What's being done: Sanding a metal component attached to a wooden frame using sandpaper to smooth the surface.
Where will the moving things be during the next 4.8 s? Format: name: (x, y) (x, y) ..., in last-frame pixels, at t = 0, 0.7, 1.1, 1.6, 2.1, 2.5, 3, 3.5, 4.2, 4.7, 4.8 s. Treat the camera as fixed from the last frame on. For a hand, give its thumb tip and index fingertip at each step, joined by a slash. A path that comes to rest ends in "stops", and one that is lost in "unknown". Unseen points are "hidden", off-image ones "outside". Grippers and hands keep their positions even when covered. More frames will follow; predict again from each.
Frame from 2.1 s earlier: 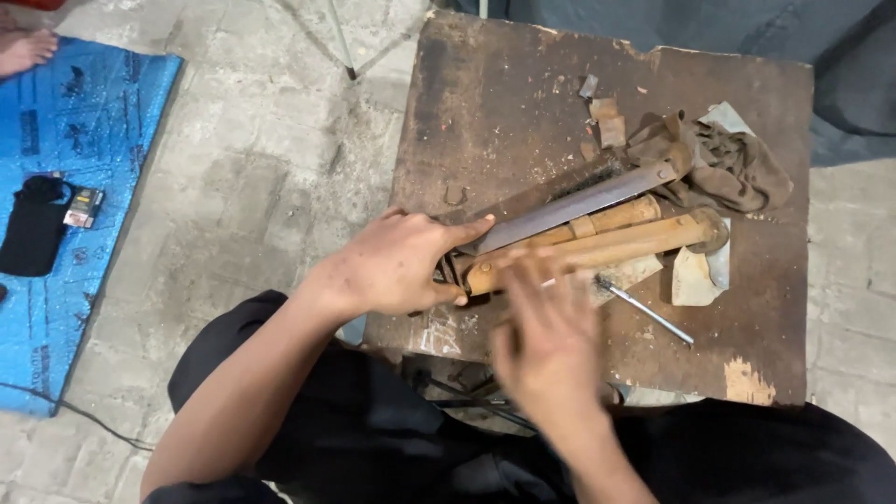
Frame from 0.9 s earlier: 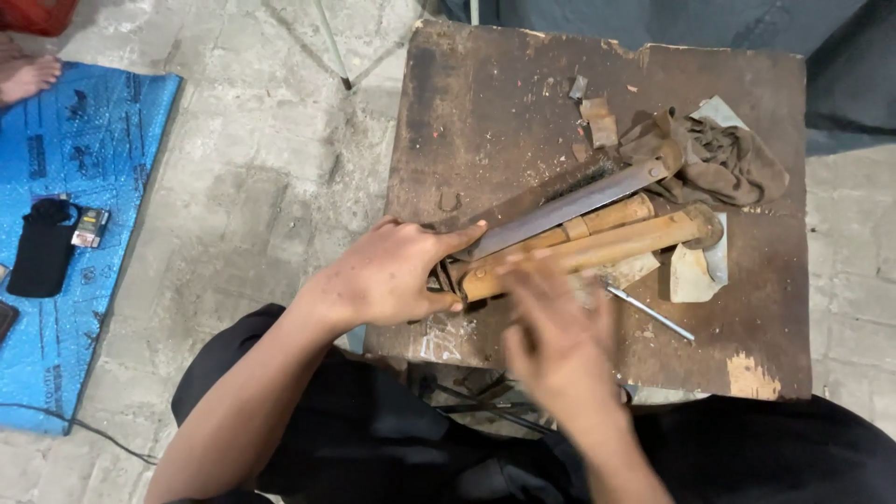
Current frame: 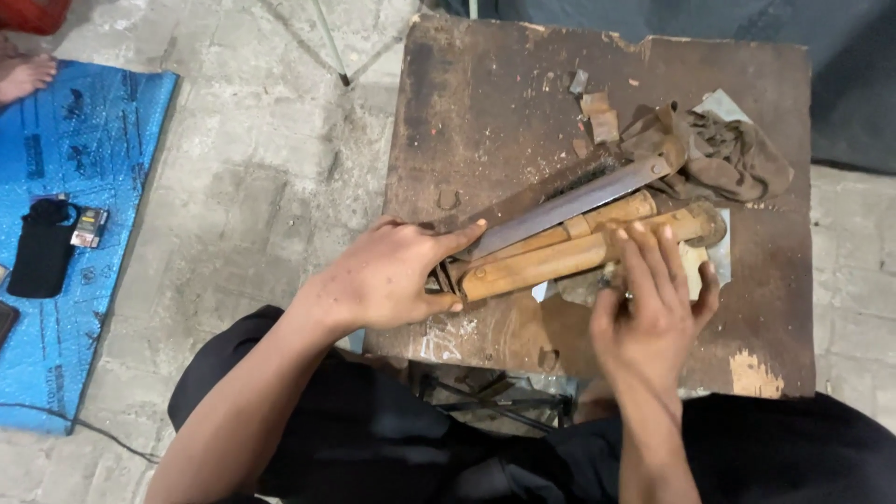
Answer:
small piece of sandpaper: (627, 239) (526, 278) (497, 283) (606, 250) (593, 258) (595, 248) (542, 265) (485, 287) (595, 254) (532, 271) (503, 282)
right hand: (603, 292)/(600, 228) (508, 325)/(510, 273) (507, 322)/(489, 274) (574, 295)/(567, 256) (570, 303)/(556, 262) (578, 288)/(565, 249) (528, 305)/(517, 264) (487, 321)/(473, 286) (568, 288)/(553, 255) (530, 303)/(519, 266) (509, 315)/(493, 277)

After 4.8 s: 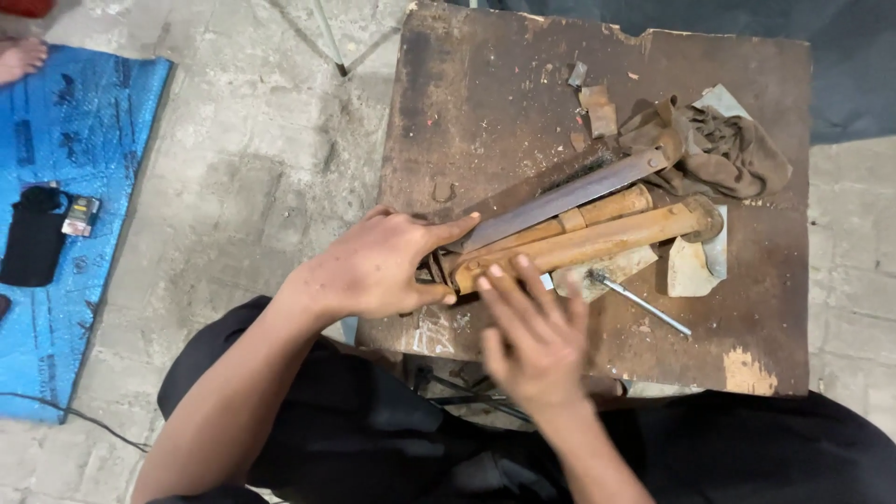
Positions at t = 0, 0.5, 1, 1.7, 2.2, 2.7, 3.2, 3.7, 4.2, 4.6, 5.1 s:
small piece of sandpaper: (501, 276) (577, 251) (629, 235) (592, 254) (673, 222) (647, 232) (527, 263) (537, 271) (628, 234) (608, 237) (602, 241)
right hand: (506, 310)/(490, 271) (557, 288)/(545, 249) (599, 276)/(600, 227) (578, 286)/(571, 252) (638, 268)/(642, 219) (609, 279)/(626, 226) (533, 296)/(520, 249) (534, 316)/(530, 265) (586, 282)/(588, 228) (588, 287)/(568, 245) (576, 286)/(566, 240)

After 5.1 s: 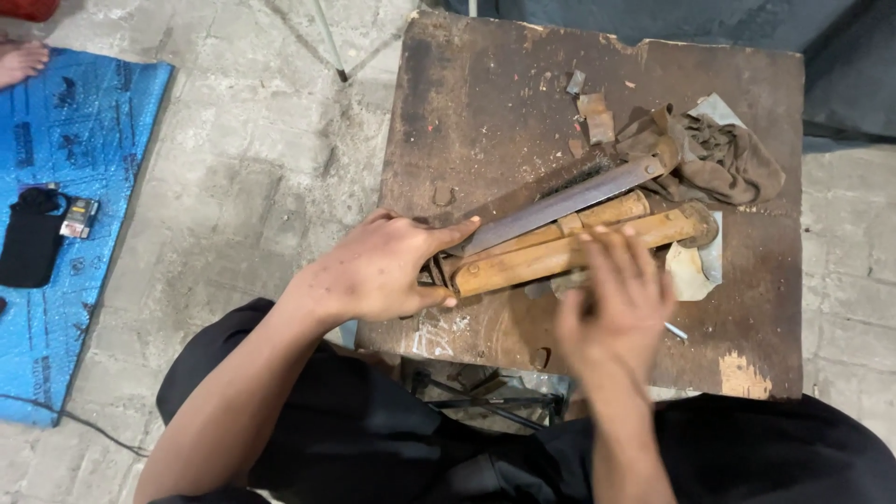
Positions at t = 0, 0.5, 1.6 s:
small piece of sandpaper: (602, 242) (540, 259) (600, 240)
right hand: (576, 286)/(566, 241) (539, 303)/(527, 258) (576, 295)/(573, 238)

